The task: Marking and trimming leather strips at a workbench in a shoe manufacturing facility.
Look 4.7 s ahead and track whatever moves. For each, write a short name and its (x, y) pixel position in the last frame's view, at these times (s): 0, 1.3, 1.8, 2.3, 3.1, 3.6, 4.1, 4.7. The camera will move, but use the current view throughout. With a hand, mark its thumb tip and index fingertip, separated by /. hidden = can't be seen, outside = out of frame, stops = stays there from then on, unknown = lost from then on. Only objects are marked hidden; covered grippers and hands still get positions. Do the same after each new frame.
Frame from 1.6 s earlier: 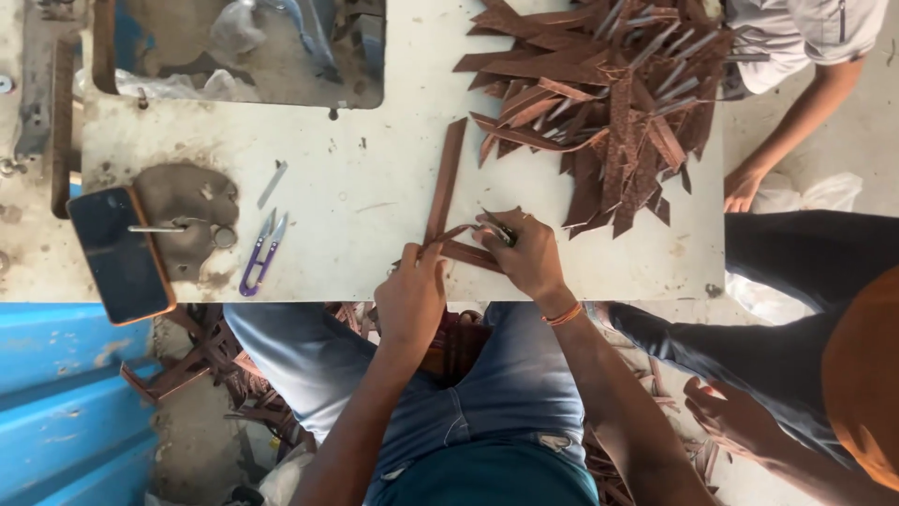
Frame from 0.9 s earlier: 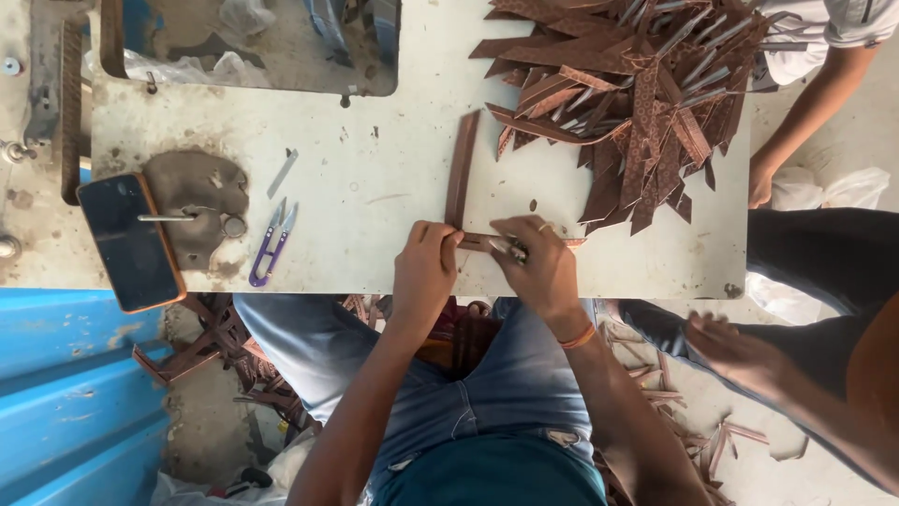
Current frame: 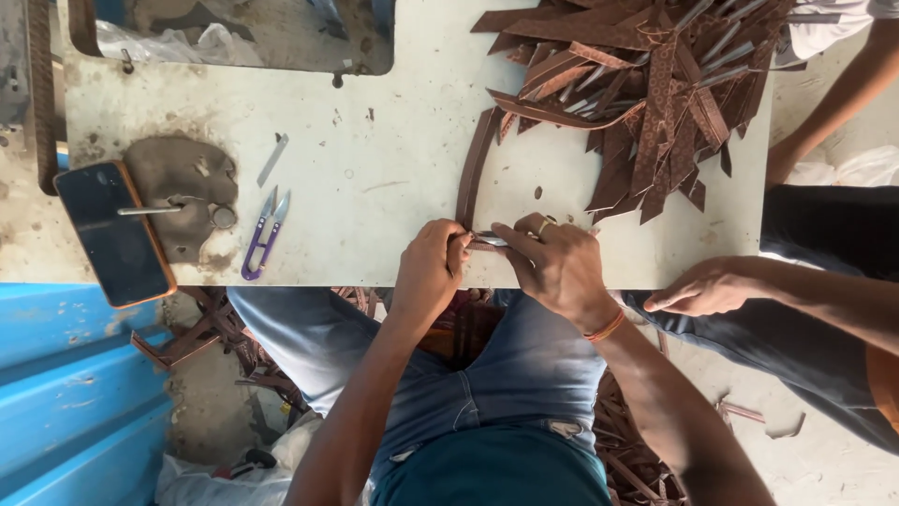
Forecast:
dark-handled thread snips: (493, 239) (485, 240) (512, 239) (504, 248) (485, 243) (487, 243) (487, 248) (490, 233)
left hand: (467, 238)/(462, 237) (462, 236)/(461, 237) (457, 236)/(457, 241) (451, 241)/(450, 245) (464, 252)/(463, 245) (462, 248)/(456, 244) (461, 254)/(456, 248) (441, 246)/(444, 254)
right hand: (502, 244)/(502, 233) (503, 241)/(487, 230) (499, 240)/(499, 226) (494, 245)/(506, 221) (495, 236)/(492, 233) (501, 245)/(493, 238) (497, 249)/(495, 240) (479, 238)/(491, 229)

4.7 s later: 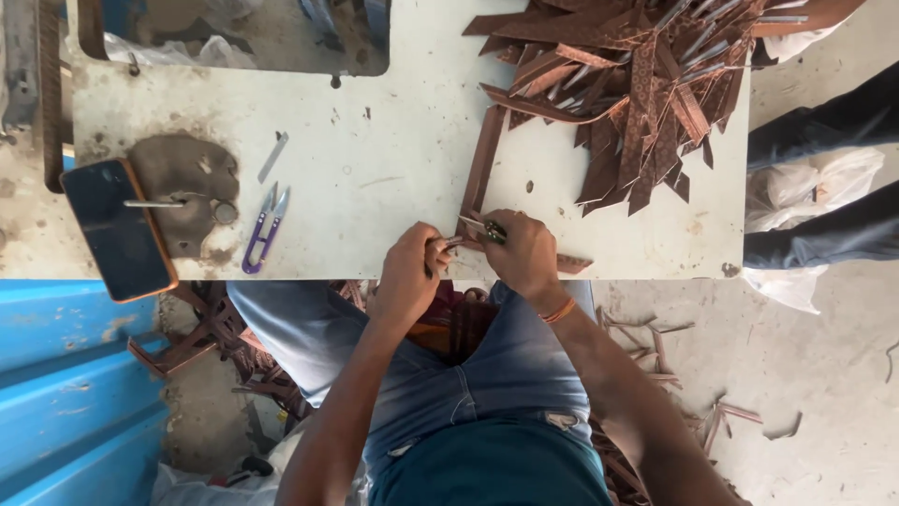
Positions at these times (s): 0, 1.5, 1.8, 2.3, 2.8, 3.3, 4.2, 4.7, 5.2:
dark-handled thread snips: (486, 228) (473, 234) (472, 232) (489, 236) (540, 228) (265, 422) (501, 278) (514, 266) (500, 253)
V-shaped brown leather strap: (471, 214) (456, 218) (456, 217) (459, 216) (516, 211) (207, 400) hidden hidden hidden
V-shaped brown leather strap: (577, 118) (577, 118) (577, 118) (577, 118) (577, 118) (577, 118) (494, 228) (445, 225) (461, 229)
left hand: (438, 241)/(441, 249) (441, 243)/(443, 246) (444, 243)/(444, 247) (438, 248)/(442, 250) (400, 263)/(410, 263) (434, 286)/(426, 275) (475, 277)/(480, 254) (440, 223)/(449, 213) (446, 234)/(448, 221)
right hand: (475, 233)/(486, 223) (482, 232)/(476, 229) (492, 228)/(480, 219) (474, 242)/(488, 224) (528, 229)/(529, 227) (292, 423)/(254, 395) (513, 259)/(499, 244) (494, 264)/(497, 231) (481, 254)/(483, 245)

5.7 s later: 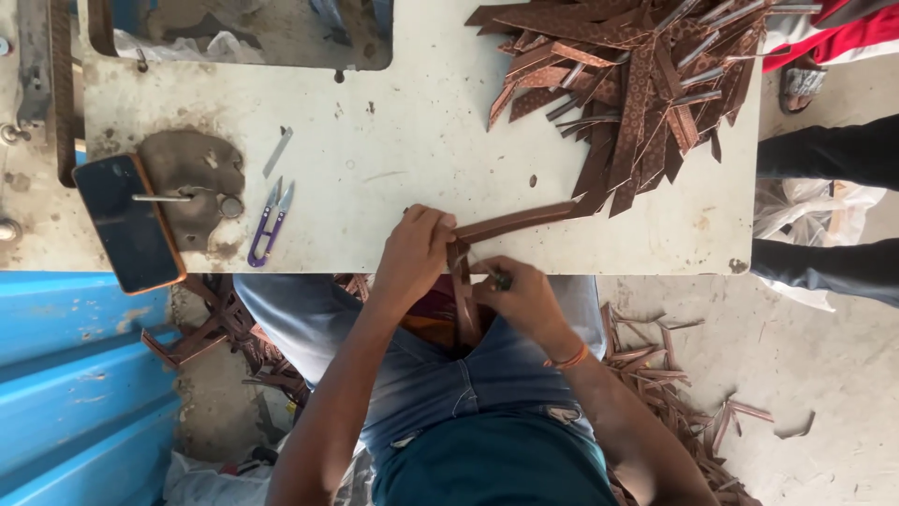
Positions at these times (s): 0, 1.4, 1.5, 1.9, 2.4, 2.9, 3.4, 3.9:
dark-handled thread snips: (497, 280) (531, 246) (531, 248) (531, 248) (533, 251) (497, 244) (507, 244) (494, 229)
V-shaped brown leather strap: (462, 239) (477, 208) (477, 209) (477, 215) (475, 221) (476, 230) (477, 222) (475, 214)
left hand: (451, 219)/(450, 231) (481, 224)/(467, 216) (496, 224)/(465, 229) (475, 220)/(458, 222) (473, 232)/(466, 238) (469, 236)/(466, 239) (471, 226)/(468, 227) (473, 225)/(471, 223)
right hand: (472, 291)/(475, 271) (519, 250)/(529, 237) (517, 249)/(528, 237) (522, 249)/(527, 237) (519, 247)/(530, 238) (503, 246)/(500, 231) (508, 247)/(514, 227) (509, 229)/(503, 222)

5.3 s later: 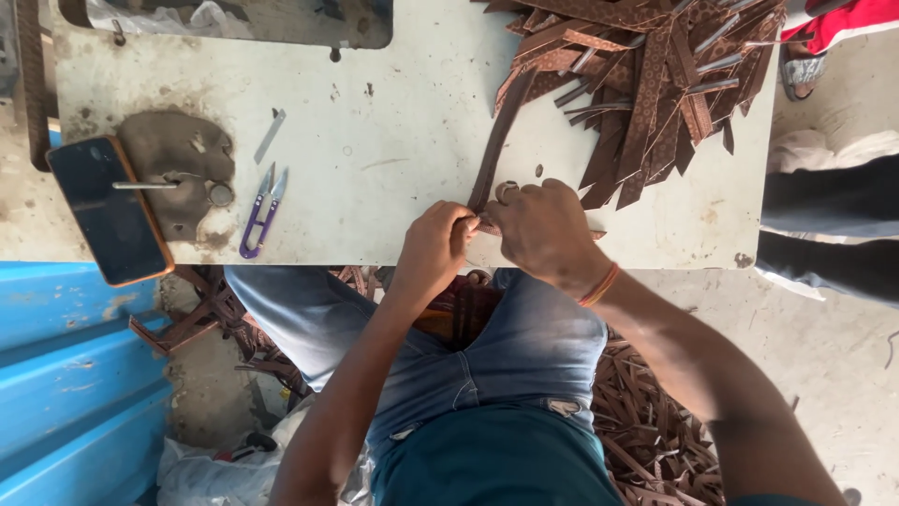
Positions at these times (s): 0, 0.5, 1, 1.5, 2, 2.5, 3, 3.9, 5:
dark-handled thread snips: (487, 224) (515, 224) (493, 227) (491, 226) (485, 223) (484, 224) (490, 226) (550, 223) (658, 83)
V-shaped brown leather strap: (478, 204) (479, 211) (481, 210) (475, 211) (475, 208) (474, 210) (476, 209) (509, 207) hidden
left hand: (472, 221)/(469, 221) (464, 223)/(466, 226) (462, 219)/(466, 222) (455, 219)/(459, 225) (461, 220)/(462, 226) (457, 220)/(461, 225) (455, 224)/(459, 229) (421, 235)/(426, 233) (474, 291)/(471, 285)
right hand: (509, 208)/(497, 215) (498, 233)/(515, 219) (507, 228)/(500, 222) (500, 230)/(496, 218) (498, 214)/(487, 220) (493, 225)/(488, 219) (497, 231)/(492, 219) (545, 209)/(538, 213) (645, 95)/(661, 80)

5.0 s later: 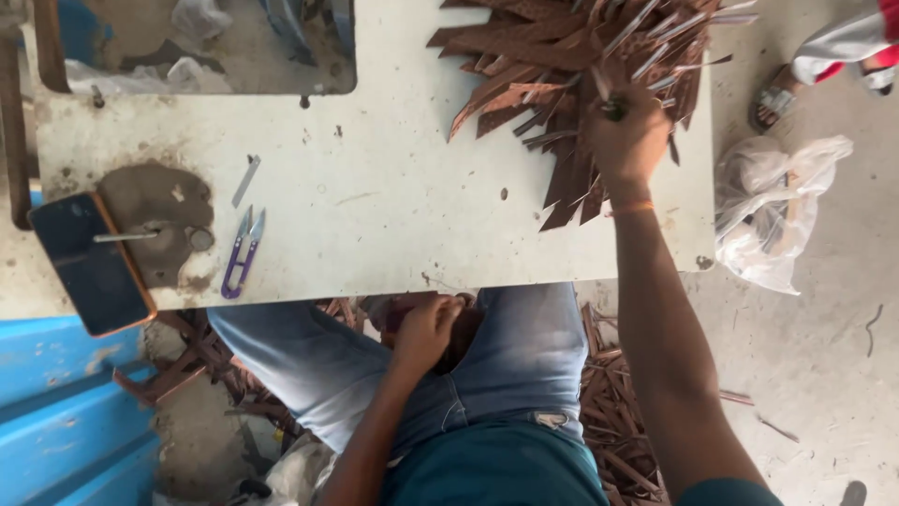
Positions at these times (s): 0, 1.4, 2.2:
dark-handled thread snips: (610, 98) (477, 230) (471, 240)
V-shaped brown leather strap: (590, 91) (441, 235) (446, 226)
left hand: (458, 308)/(455, 302) (440, 258)/(435, 250) (443, 261)/(442, 245)
right hand: (599, 110)/(612, 96) (449, 241)/(460, 239) (459, 247)/(470, 237)

